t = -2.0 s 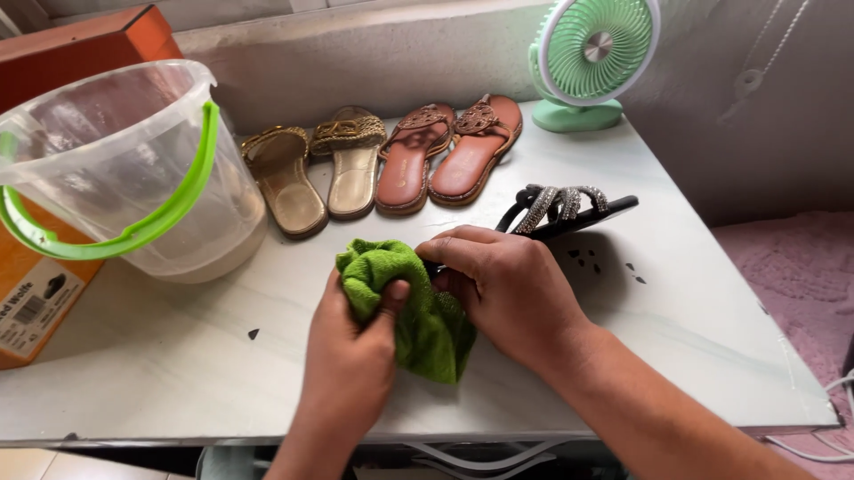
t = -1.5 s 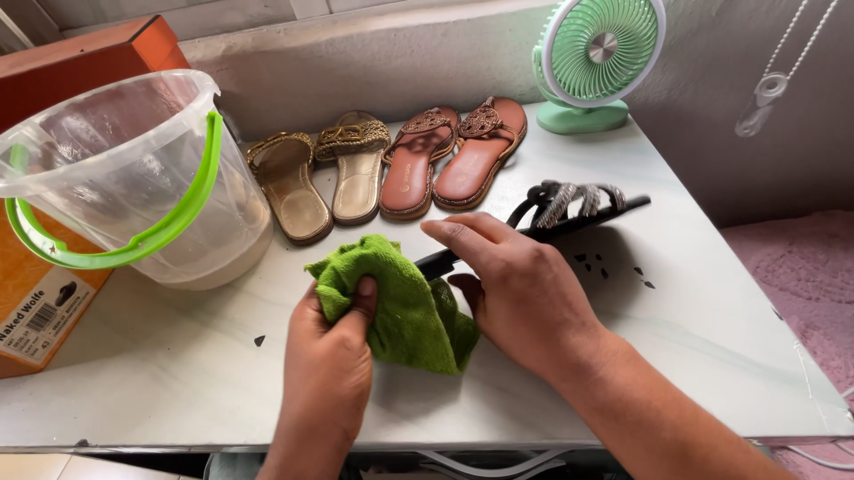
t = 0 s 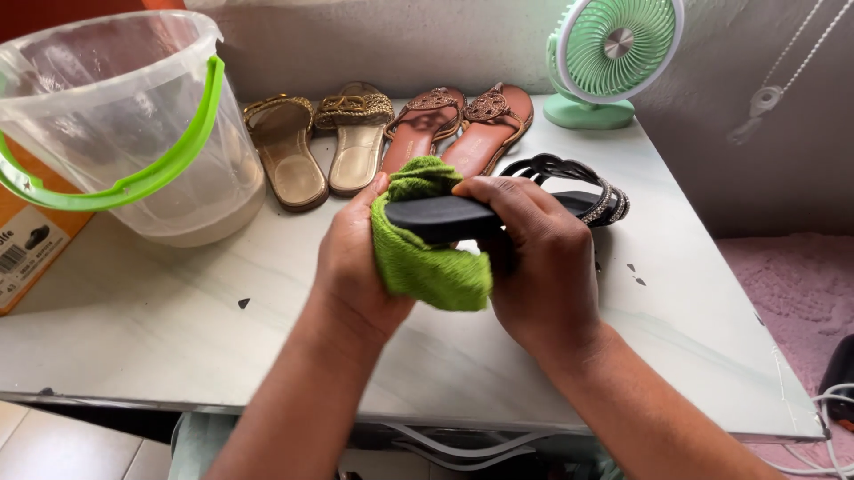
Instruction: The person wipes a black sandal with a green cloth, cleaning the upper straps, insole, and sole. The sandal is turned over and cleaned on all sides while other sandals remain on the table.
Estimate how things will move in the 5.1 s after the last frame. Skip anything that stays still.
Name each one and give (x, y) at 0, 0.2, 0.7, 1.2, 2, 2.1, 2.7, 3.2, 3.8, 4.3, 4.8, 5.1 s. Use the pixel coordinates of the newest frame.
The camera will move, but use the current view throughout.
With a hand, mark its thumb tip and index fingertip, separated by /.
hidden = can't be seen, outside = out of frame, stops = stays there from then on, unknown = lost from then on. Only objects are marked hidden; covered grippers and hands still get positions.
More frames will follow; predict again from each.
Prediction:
black sandal with rhinestone straps: (507, 211) (497, 204) (495, 206) (481, 204) (481, 204) (489, 210) (540, 270) (544, 269) (586, 231) (581, 242) (556, 247) (541, 269)
green cloth: (424, 251) (460, 244) (449, 242) (400, 239) (380, 236) (382, 245) (482, 289) (445, 277) (507, 91) (559, 160) (534, 296) (410, 241)
left hand: (381, 176)/(427, 176) (363, 215)/(414, 199) (463, 222)/(353, 166) (371, 198)/(371, 175) (383, 226)/(379, 183) (395, 241)/(391, 193) (494, 301)/(505, 263) (455, 264)/(471, 232) (513, 93)/(494, 68) (561, 204)/(557, 141) (509, 332)/(546, 283) (406, 234)/(428, 191)
right hand: (471, 235)/(459, 187) (461, 229)/(466, 177) (444, 235)/(457, 185) (467, 217)/(456, 180) (478, 230)/(455, 180) (495, 243)/(465, 188) (613, 267)/(575, 240) (538, 206)/(566, 209) (621, 164)/(604, 154) (604, 166)/(579, 158) (571, 176)/(546, 173) (511, 187)/(498, 192)

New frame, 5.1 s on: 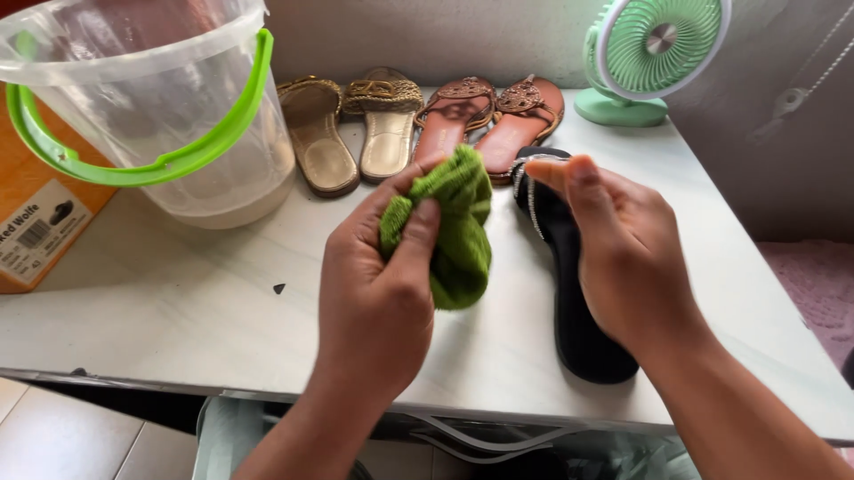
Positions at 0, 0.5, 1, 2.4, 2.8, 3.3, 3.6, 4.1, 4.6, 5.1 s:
green cloth: (447, 227) (654, 252) (561, 220) (552, 197) (542, 208) (563, 216) (549, 213) (562, 217) (548, 199) (558, 228)
left hand: (446, 219)/(467, 176) (630, 430)/(558, 274) (578, 388)/(556, 274) (604, 396)/(605, 317) (603, 396)/(608, 315) (601, 387)/(602, 332) (603, 388)/(603, 319) (596, 391)/(601, 323) (599, 386)/(605, 314) (597, 386)/(604, 328)
right hand: (554, 175)/(527, 182) (683, 282)/(660, 225) (565, 258)/(555, 215) (527, 215)/(565, 227) (559, 216)/(557, 227) (568, 251)/(569, 215) (573, 227)/(564, 216) (572, 238)/(574, 217) (564, 216)/(574, 215) (587, 250)/(574, 221)

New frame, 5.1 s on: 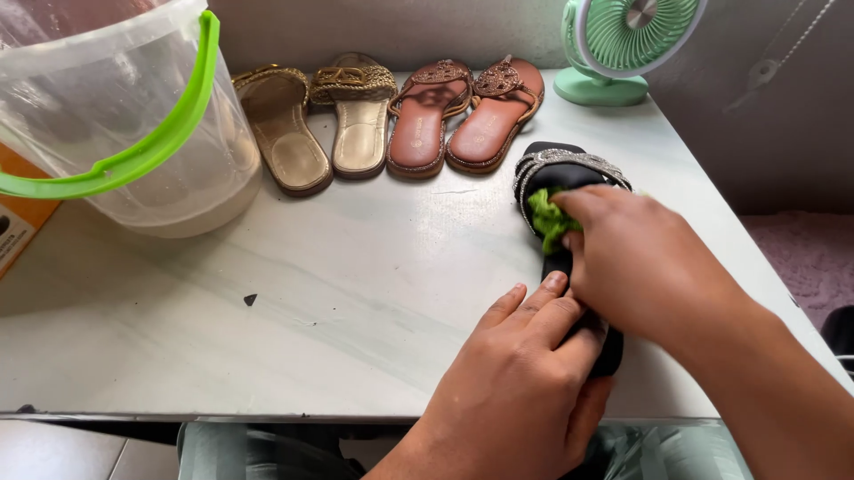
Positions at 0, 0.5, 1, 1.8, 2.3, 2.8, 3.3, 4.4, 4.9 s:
green cloth: (550, 219) (584, 247) (625, 363) (652, 268) (555, 142) (590, 160) (553, 150) (670, 190) (623, 229)
left hand: (598, 388)/(603, 325) (594, 381)/(558, 277) (656, 408)/(576, 232) (587, 240)/(571, 221) (590, 242)/(570, 234) (587, 244)/(573, 232) (583, 245)/(572, 235) (575, 233)/(573, 210) (595, 230)/(612, 123)
right hand: (581, 240)/(566, 210) (606, 301)/(570, 246) (669, 433)/(598, 397) (680, 303)/(636, 244) (557, 153)/(537, 143) (610, 174)/(577, 162) (573, 163)/(535, 157) (640, 184)/(612, 168) (602, 282)/(572, 252)

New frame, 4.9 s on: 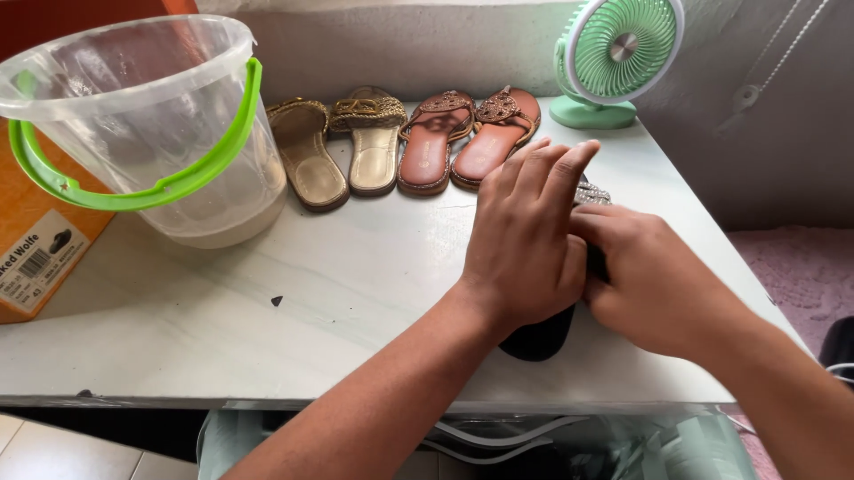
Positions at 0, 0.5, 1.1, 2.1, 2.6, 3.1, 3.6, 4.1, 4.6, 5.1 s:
black sandal with rhinestone straps: (554, 259) (550, 255) (549, 252) (509, 235) (498, 234) stops
green cloth: (604, 234) (547, 279) (533, 395) (700, 251) (476, 237) (489, 234) (505, 237) (498, 220) (504, 188) (576, 170)
left hand: (574, 234)/(582, 143) (526, 209)/(532, 125) (578, 273)/(559, 248) (486, 246)/(445, 217) (494, 316)/(455, 281) stops
right hand: (585, 280)/(558, 254) (553, 307)/(522, 277) (577, 449)/(521, 453) (712, 237)/(694, 190) (508, 259)/(465, 242) (526, 256)/(481, 243) (542, 255)/(501, 242) (537, 247)/(499, 226) (538, 212)/(502, 195) (616, 205)/(573, 179)

